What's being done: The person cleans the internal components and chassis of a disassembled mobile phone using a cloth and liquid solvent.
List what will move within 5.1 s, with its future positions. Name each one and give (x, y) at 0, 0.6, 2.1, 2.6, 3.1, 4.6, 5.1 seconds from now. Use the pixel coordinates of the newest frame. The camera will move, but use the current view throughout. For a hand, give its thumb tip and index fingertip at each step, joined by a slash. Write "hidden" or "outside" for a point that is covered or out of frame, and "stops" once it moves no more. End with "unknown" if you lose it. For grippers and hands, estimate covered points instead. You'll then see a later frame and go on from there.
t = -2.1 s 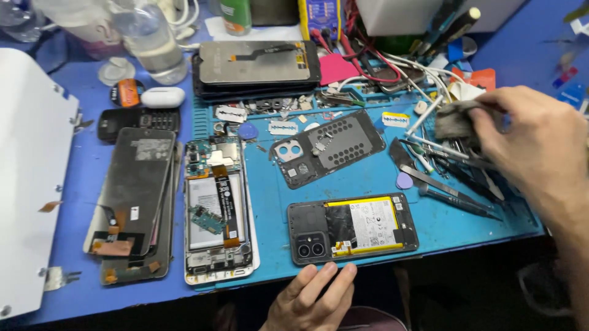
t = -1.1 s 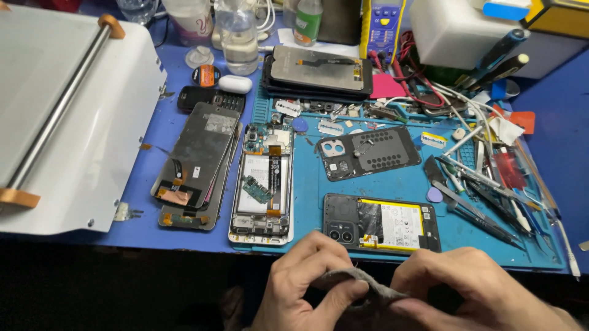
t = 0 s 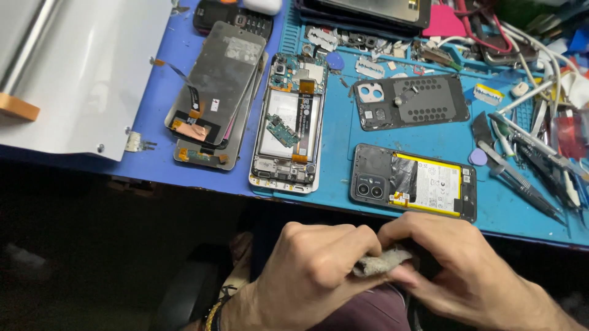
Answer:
grey cleaning cloth: (382, 263) (370, 252) (315, 255) (277, 222) (318, 261) (304, 283) (300, 271)
left hand: (400, 272)/(369, 256) (367, 286)/(356, 279) (321, 244)/(303, 232) (274, 195)/(290, 186) (318, 225)/(334, 194) (327, 239)/(327, 237) (324, 230)/(326, 225)
right hand: (392, 275)/(384, 245) (361, 256)/(346, 253) unknown

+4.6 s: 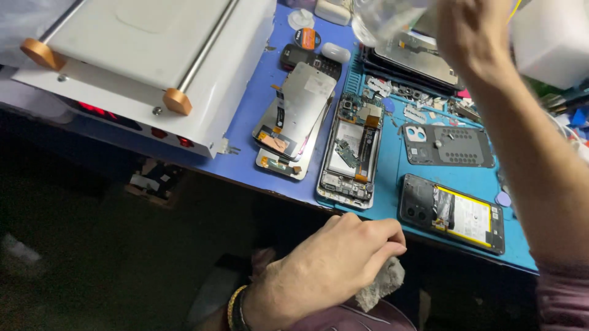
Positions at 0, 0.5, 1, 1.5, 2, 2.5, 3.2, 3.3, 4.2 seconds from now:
grey cleaning cloth: (382, 283) (383, 272) (396, 240) (461, 288) (475, 311) (478, 314) (499, 256) (493, 253) (491, 249)
left hand: (405, 247)/(398, 247) (406, 238)/(401, 236) (399, 210)/(393, 203) (461, 278)/(445, 253) (463, 292)/(451, 271) (462, 321)/(453, 308) (434, 226)/(436, 196) (426, 227)/(422, 184) (408, 229)/(407, 167)

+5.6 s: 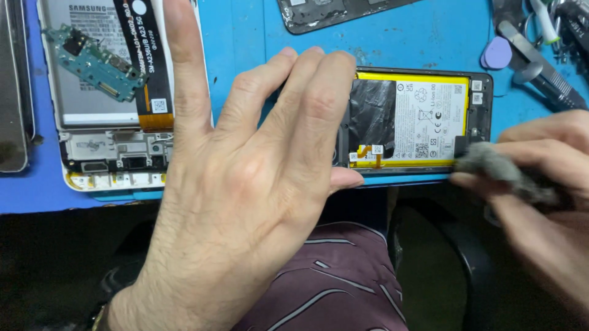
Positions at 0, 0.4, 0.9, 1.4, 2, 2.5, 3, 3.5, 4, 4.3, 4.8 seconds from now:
grey cleaning cloth: (499, 171) (441, 178) (457, 180) (447, 180) (397, 175) (406, 175) (416, 173) (414, 168) (408, 167) (413, 170) (419, 171)
left hand: (351, 176)/(335, 42) (339, 184)/(337, 63) (306, 166)/(313, 46) (289, 156)/(304, 52) (288, 153)/(296, 53) (292, 149)/(297, 47) (291, 151)/(305, 47) (293, 154)/(305, 46) (293, 158)/(300, 46) (296, 155)/(306, 50) (297, 154)/(307, 48)
right hand: (453, 174)/(467, 158) (432, 185)/(435, 159) (423, 188)/(432, 165) (476, 208)/(444, 172) (440, 226)/(404, 177) (445, 235)/(394, 178) (461, 224)/(412, 173) (467, 217)/(409, 167) (467, 217)/(415, 168) (464, 213)/(415, 171) (466, 208)/(413, 173)

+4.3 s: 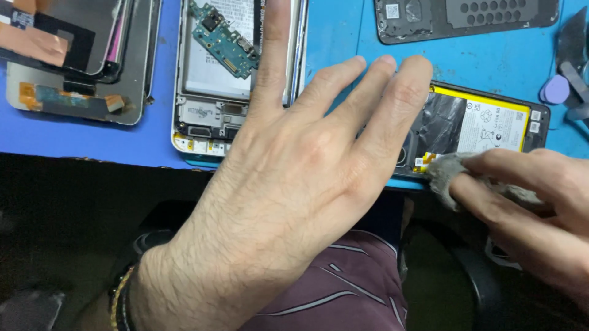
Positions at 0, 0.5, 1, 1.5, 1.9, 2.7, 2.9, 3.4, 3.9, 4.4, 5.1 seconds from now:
grey cleaning cloth: (451, 177) (457, 179) (476, 171) (469, 181) (464, 179) (496, 180) (486, 184) (482, 203) (419, 202) (419, 198) (386, 198)
left hand: (372, 142)/(408, 47) (373, 141)/(409, 45) (370, 143)/(405, 46) (368, 143)/(409, 45) (375, 140)/(409, 44) (370, 140)/(409, 46) (370, 154)/(410, 47) (336, 140)/(397, 31) (338, 144)/(394, 37) (340, 150)/(379, 51) (337, 147)/(372, 52)
right hand: (496, 223)/(456, 178) (498, 219)/(454, 179) (504, 200)/(473, 166) (504, 228)/(474, 180) (503, 225)/(454, 184) (496, 215)/(487, 170) (508, 224)/(483, 181) (511, 257)/(470, 214) (439, 227)/(428, 184) (414, 216)/(408, 170) (395, 207)/(391, 163)

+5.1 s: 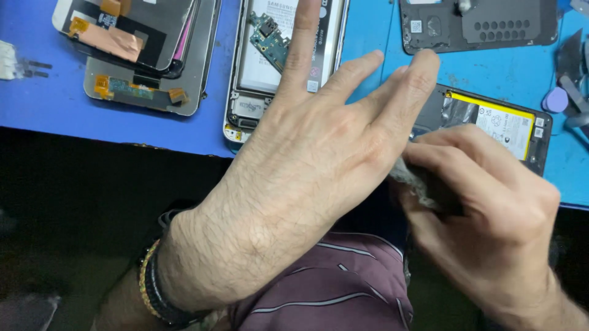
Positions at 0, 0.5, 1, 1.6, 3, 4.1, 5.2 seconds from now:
grey cleaning cloth: (416, 182) (413, 180) (426, 182) (408, 188) (481, 120) (427, 140) (420, 149)
left hand: (379, 132)/(423, 46) (386, 120)/(412, 52) (394, 113)/(410, 65) (395, 117)/(402, 65) (481, 245)/(514, 190) (446, 205)/(497, 174) (443, 205)/(497, 173)
right hand: (423, 191)/(424, 149) (427, 197)/(417, 162) (434, 195)/(424, 164) (420, 195)/(412, 158) (492, 112)/(471, 88) (458, 124)/(414, 110) (456, 130)/(413, 122)

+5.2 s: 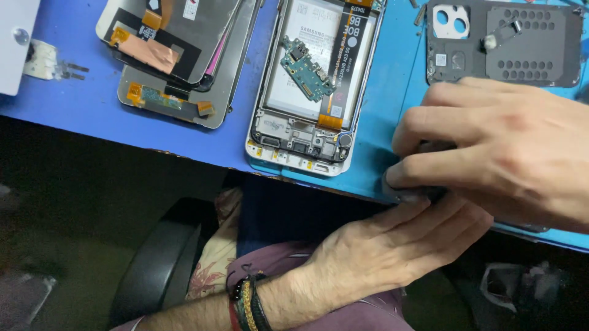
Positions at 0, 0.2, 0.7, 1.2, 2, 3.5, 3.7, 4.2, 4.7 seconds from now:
grey cleaning cloth: (410, 187) (422, 165) (423, 160) (423, 151) (524, 126) (440, 161) (437, 146) (423, 167) (495, 135)
left hand: (432, 241)/(480, 214) (433, 242)/(479, 214) (435, 244)/(481, 214) (437, 246)/(485, 219) (437, 244)/(482, 222) (446, 252)/(464, 222) (439, 260)/(461, 236) (437, 264)/(464, 234) (434, 256)/(471, 229)
right hand: (443, 172)/(403, 162) (450, 169)/(404, 155) (445, 168)/(407, 151) (448, 170)/(411, 151) (503, 136)/(495, 119) (483, 238)/(426, 168) (469, 226)/(416, 149) (470, 221)/(425, 159) (498, 178)/(477, 138)

